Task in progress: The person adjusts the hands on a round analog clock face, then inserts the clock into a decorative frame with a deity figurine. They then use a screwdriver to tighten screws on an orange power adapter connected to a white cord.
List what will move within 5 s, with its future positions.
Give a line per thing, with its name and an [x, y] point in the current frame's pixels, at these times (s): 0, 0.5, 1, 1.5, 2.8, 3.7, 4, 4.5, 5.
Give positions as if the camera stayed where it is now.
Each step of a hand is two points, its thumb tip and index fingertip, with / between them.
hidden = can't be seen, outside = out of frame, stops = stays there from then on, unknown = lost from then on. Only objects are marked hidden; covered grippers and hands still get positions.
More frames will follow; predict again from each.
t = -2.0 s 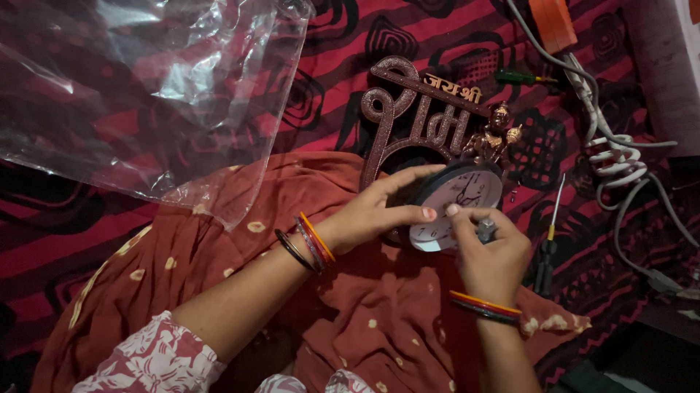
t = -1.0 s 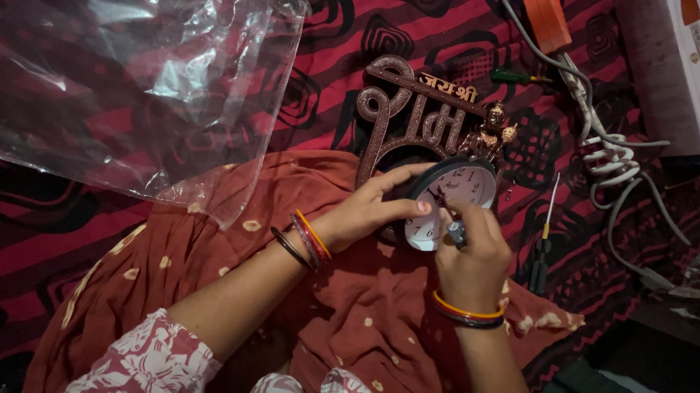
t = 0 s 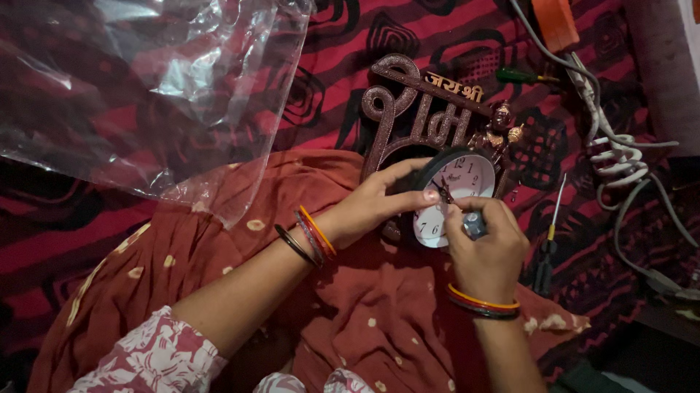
small screwdriver with grey-blue handle: [472, 223] [472, 219] [481, 223] [487, 214] [475, 207] [479, 212] [475, 208] [475, 210] [481, 209]
left hand: [431, 197]/[445, 168] [433, 198]/[447, 167] [433, 195]/[446, 166] [431, 200]/[444, 166] [430, 197]/[444, 167] [428, 188]/[440, 154] [429, 186]/[442, 158] [431, 183]/[443, 158] [425, 164]/[437, 170]
right hand: [454, 206]/[463, 204] [452, 206]/[464, 203] [456, 207]/[462, 201] [458, 205]/[460, 201] [451, 203]/[450, 204] [450, 201]/[451, 193] [448, 194]/[459, 189] [444, 201]/[456, 188] [456, 196]/[451, 186]

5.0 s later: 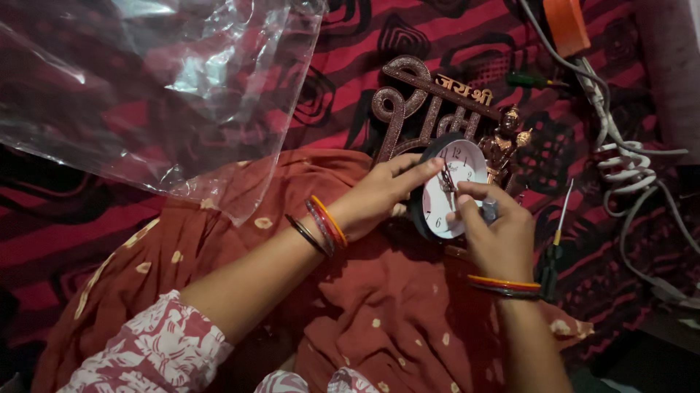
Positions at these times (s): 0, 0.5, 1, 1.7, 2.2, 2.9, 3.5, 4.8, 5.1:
small screwdriver with grey-blue handle: [488, 209] [488, 209] [476, 212] [473, 209] [517, 231] [534, 244] [525, 268] [518, 273] [518, 277]
left hand: [435, 163]/[445, 170] [433, 158]/[438, 177] [438, 173]/[446, 172] [440, 179]/[446, 171] [421, 157]/[440, 163] [432, 202]/[438, 171] [430, 200]/[438, 170] [436, 202]/[444, 168] [434, 205]/[446, 161]
right hand: [463, 195]/[458, 186] [458, 203]/[456, 192] [447, 201]/[461, 193] [449, 200]/[460, 196] [495, 203]/[489, 196] [493, 221]/[495, 219] [476, 238]/[485, 226] [476, 244]/[482, 230] [473, 249]/[481, 234]

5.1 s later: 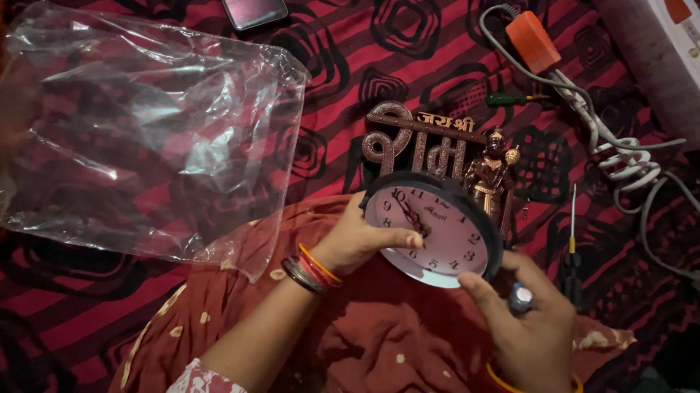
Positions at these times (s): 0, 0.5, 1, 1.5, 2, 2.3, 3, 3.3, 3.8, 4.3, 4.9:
round analog clock with black rim: [431, 229] [429, 232] [439, 251] [503, 321] [461, 251] [417, 209] [422, 195] [427, 199] [428, 205] [429, 212] [430, 216]
small screwdriver with grey-blue handle: [518, 299] [519, 311] [538, 326] [605, 363] [547, 291] [517, 232] hidden hidden hidden hidden hidden
left hand: [419, 242]/[424, 197] [413, 248]/[421, 203] [420, 226]/[451, 198] [461, 338]/[515, 269] [435, 291]/[451, 231] [388, 198]/[414, 198] [396, 177]/[419, 187] [413, 183]/[420, 210] [418, 185]/[421, 213] [422, 192]/[420, 223] [423, 193]/[424, 224]
right hand: [468, 278]/[474, 261] [462, 287]/[474, 263] [512, 285]/[507, 255] [539, 343]/[565, 284] [507, 275]/[512, 232] [481, 226]/[491, 191] [452, 211]/[455, 206] [429, 204]/[436, 200] [427, 213]/[435, 207] [440, 235]/[428, 211] [441, 246]/[435, 220]

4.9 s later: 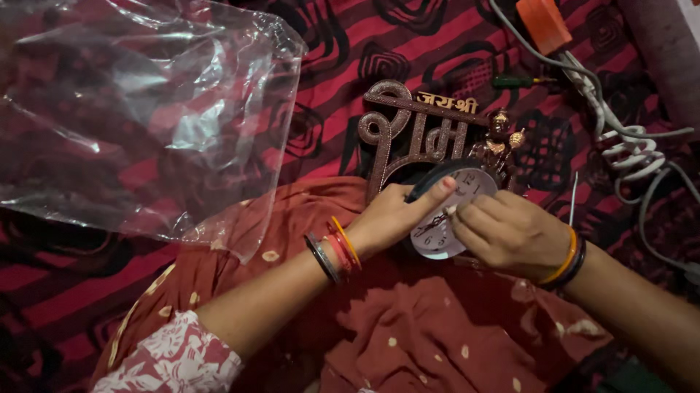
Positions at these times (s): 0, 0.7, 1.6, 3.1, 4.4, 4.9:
right hand: [458, 241]/[455, 214] [460, 209]/[462, 209] [457, 217]/[462, 209] [460, 217]/[461, 216] [458, 222]/[465, 216] [462, 231]/[464, 221]

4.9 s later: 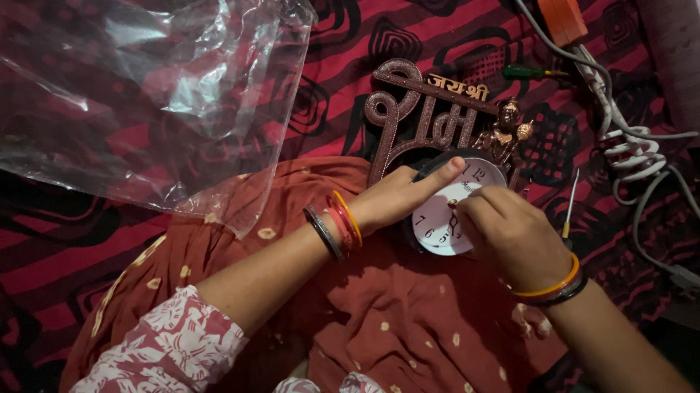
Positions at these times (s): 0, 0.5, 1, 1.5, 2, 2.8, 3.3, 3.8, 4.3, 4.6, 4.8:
round analog clock with black rim: [457, 202] [458, 200] [480, 192] [483, 195] [491, 201] [462, 185] [464, 188] [461, 198] [457, 208] [456, 209] [448, 211]
left hand: [456, 166]/[427, 211] [459, 171]/[433, 213] [422, 159]/[464, 187] [443, 190]/[465, 172] [459, 215]/[475, 160] [461, 230]/[460, 153] [467, 232]/[448, 174] [438, 205]/[442, 171] [433, 202]/[436, 167] [440, 211]/[437, 167] [432, 208]/[430, 170]
right hand: [460, 219]/[463, 209] [465, 212]/[469, 202] [487, 201]/[493, 192] [489, 203]/[496, 188] [497, 215]/[498, 205] [502, 221]/[507, 189] [507, 220]/[502, 192] [516, 218]/[503, 190] [513, 220]/[497, 195] [511, 216]/[495, 193] [505, 218]/[490, 195]

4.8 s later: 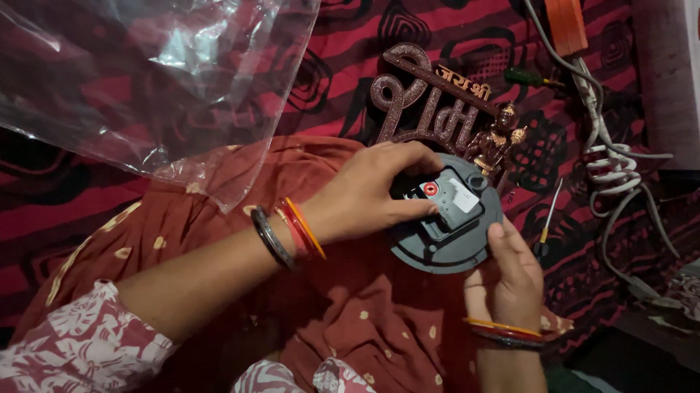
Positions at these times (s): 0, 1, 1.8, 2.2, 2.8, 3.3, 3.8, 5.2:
round analog clock with black rim: [444, 213] [429, 222] [424, 234] [430, 225] [445, 197] [447, 196] [428, 172] [431, 189]
left hand: [430, 208]/[433, 168] [419, 240]/[443, 194] [417, 247]/[432, 200] [422, 238]/[441, 194] [408, 230]/[421, 162] [394, 199]/[397, 179] [404, 252]/[402, 173] [374, 163]/[409, 159]
right hand: [499, 227]/[485, 202] [483, 223]/[470, 197] [480, 222]/[460, 198] [481, 217]/[465, 191] [496, 220]/[479, 187] [504, 222]/[493, 185] [454, 213]/[466, 196] [456, 224]/[453, 203]

